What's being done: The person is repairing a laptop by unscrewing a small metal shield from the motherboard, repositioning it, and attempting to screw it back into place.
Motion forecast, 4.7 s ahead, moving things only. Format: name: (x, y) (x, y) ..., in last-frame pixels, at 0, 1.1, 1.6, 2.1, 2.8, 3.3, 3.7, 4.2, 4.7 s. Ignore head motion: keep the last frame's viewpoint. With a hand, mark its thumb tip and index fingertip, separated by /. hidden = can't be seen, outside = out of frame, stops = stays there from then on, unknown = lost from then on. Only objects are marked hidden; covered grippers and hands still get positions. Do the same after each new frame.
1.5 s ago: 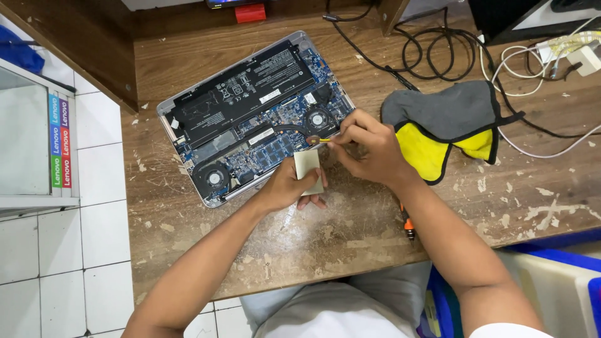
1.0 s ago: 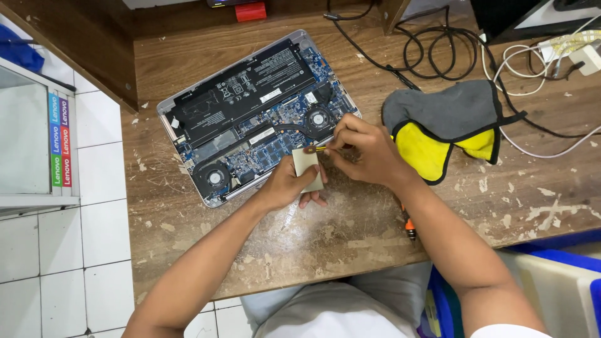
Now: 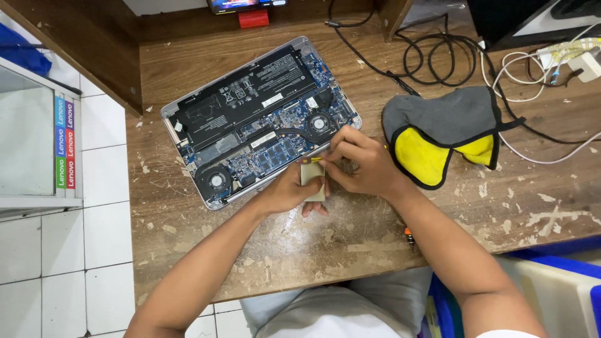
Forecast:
small rectangular metal shield: (313, 181) (317, 173) (314, 171) (310, 167) (308, 167) (309, 169) (313, 177) (314, 182) (313, 171)
yellow-handled tool with brown oval tip: (330, 160) (344, 153) (342, 152) (340, 163) (344, 173) (335, 166) (330, 159) (328, 162) (332, 174)
left hand: (326, 180)/(327, 193) (330, 178)/(333, 188) (332, 190)/(334, 186) (335, 195)/(334, 167) (325, 172)/(331, 162) (310, 159)/(328, 169) (329, 186)/(334, 188) (327, 191)/(332, 187) (331, 163)/(333, 176)
right hand: (320, 158)/(331, 163) (336, 159)/(344, 154) (336, 158)/(343, 155) (338, 167)/(343, 163) (340, 179)/(345, 173) (329, 170)/(335, 169) (326, 160)/(330, 163) (323, 165)/(330, 168) (329, 184)/(334, 180)

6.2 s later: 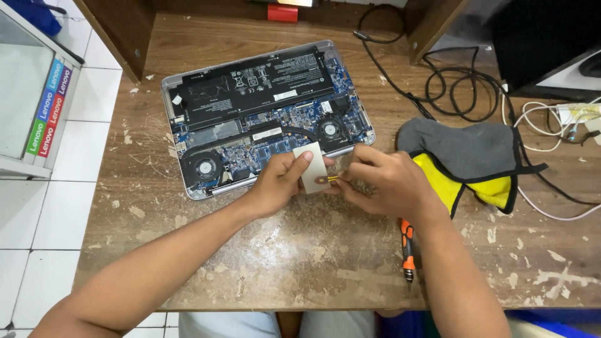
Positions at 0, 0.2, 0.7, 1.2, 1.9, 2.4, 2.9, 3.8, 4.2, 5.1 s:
small rectangular metal shield: (311, 168) (312, 166) (311, 165) (314, 165) (314, 164) (311, 156) (313, 158) (312, 161) (317, 163) (316, 166)
yellow-handled tool with brown oval tip: (346, 177) (347, 177) (350, 176) (344, 185) (360, 164) (353, 166) (323, 174) (323, 175) (336, 169) (355, 167)
left hand: (310, 154)/(330, 164) (310, 154)/(331, 161) (317, 163)/(329, 159) (321, 164)/(330, 162) (313, 158)/(321, 151) (295, 155)/(312, 134) (294, 149)/(322, 142) (297, 148)/(324, 144) (300, 151)/(326, 149) (295, 150)/(321, 154)
right hand: (344, 183)/(353, 183) (345, 182)/(354, 181) (346, 181)/(358, 179) (337, 194)/(346, 191) (357, 165)/(367, 167) (349, 171)/(360, 170) (323, 176)/(327, 182) (323, 178)/(327, 183) (335, 169)/(344, 177) (355, 167)/(366, 172)

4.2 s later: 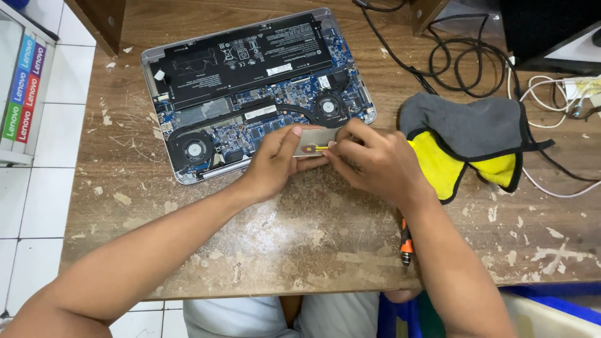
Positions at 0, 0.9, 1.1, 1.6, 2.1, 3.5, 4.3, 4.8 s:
small rectangular metal shield: (315, 142) (314, 145) (313, 144) (313, 151) (313, 161) (312, 147) (322, 141) (319, 141)
yellow-handled tool with brown oval tip: (335, 147) (356, 145) (353, 154) (358, 141) (354, 147) (356, 152) (358, 147) (353, 147)
left hand: (296, 129)/(324, 127) (291, 128)/(319, 132) (290, 125)/(318, 130) (324, 156)/(327, 135) (328, 167)/(334, 121) (309, 133)/(326, 144) (318, 148)/(331, 154) (310, 141)/(327, 140)
right hand: (334, 148)/(344, 156) (356, 145)/(368, 150) (352, 155)/(365, 157) (355, 143)/(368, 148) (347, 150)/(361, 152) (353, 155)/(366, 157) (349, 148)/(366, 153) (346, 147)/(361, 152)

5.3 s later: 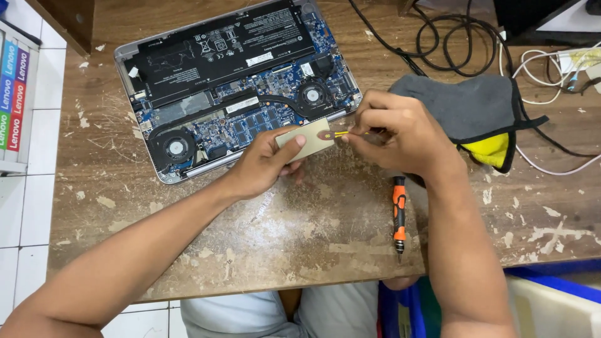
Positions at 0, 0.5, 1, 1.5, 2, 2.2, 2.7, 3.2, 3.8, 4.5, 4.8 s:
small rectangular metal shield: (305, 141) (306, 149) (308, 164) (305, 154) (302, 143) (299, 138) (292, 128) (295, 133) (295, 133) (296, 132) (298, 142)
yellow-handled tool with brown oval tip: (352, 133) (348, 133) (320, 142) (326, 135) (335, 130) (350, 122) (345, 136) (351, 137) (349, 139) (349, 139) (347, 134)
left hand: (301, 139)/(312, 155) (308, 155)/(321, 163) (308, 176)/(319, 180) (304, 162)/(312, 178) (303, 151)/(297, 172) (301, 142)/(298, 171) (288, 127)/(290, 162) (292, 132)/(296, 163) (290, 134)/(301, 157) (293, 134)/(309, 152) (296, 151)/(310, 144)
right hand: (347, 132)/(364, 136) (344, 136)/(358, 140) (314, 141)/(328, 150) (319, 133)/(328, 144) (327, 128)/(342, 135) (341, 123)/(358, 128) (339, 140)/(355, 143) (341, 135)/(359, 145) (339, 141)/(358, 142) (341, 142)/(356, 143) (337, 135)/(354, 138)

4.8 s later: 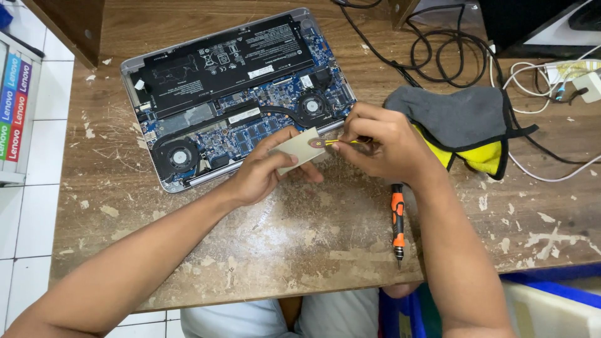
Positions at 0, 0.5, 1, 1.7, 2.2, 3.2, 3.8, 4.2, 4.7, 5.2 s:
small rectangular metal shield: (299, 150) (311, 150) (306, 141) (307, 144) (297, 140) (295, 137) (306, 154) (309, 155) (311, 151) (311, 146)
yellow-handled tool with brown oval tip: (346, 142) (346, 133) (340, 141) (344, 151) (333, 158) (339, 144) (345, 128) (339, 137) (341, 131) (344, 128)
left hand: (297, 159)/(310, 152) (314, 172)/(318, 148) (315, 164)/(313, 140) (301, 146)/(306, 140) (293, 143)/(291, 127) (292, 139)/(289, 122) (303, 155)/(306, 137) (306, 157)/(310, 138) (305, 159)/(309, 134) (306, 161)/(309, 130)
right hand: (336, 143)/(353, 146) (336, 133)/(353, 140) (330, 143)/(344, 147) (337, 154)/(350, 154) (325, 163)/(337, 161) (332, 147)/(348, 150) (339, 125)/(351, 134) (330, 136)/(341, 141) (335, 131)/(349, 135) (338, 125)/(350, 130)

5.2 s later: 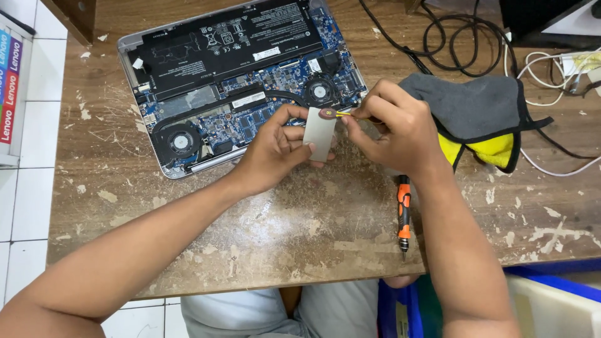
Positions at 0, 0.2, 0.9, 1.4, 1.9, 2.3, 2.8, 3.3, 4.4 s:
small rectangular metal shield: (319, 134) (319, 134) (305, 127) (303, 121) (314, 128) (325, 153) (320, 155) stops
yellow-handled tool with brown oval tip: (355, 115) (353, 117) (352, 121) (350, 132) (347, 143) (373, 125) (366, 138) (361, 140) (345, 145)
left hand: (313, 149)/(317, 116) (311, 144)/(316, 116) (292, 131)/(309, 113) (287, 126)/(316, 105) (303, 135)/(322, 113) (316, 167)/(328, 138) (315, 171)/(320, 146) (314, 168)/(319, 144) (310, 167)/(306, 146)
right hand: (348, 112)/(360, 118) (347, 114)/(358, 120) (344, 120)/(357, 123) (343, 134)/(358, 135) (337, 148)/(351, 145) (359, 128)/(370, 129) (363, 144)/(371, 137) (360, 152)/(363, 143) (344, 151)/(345, 152)

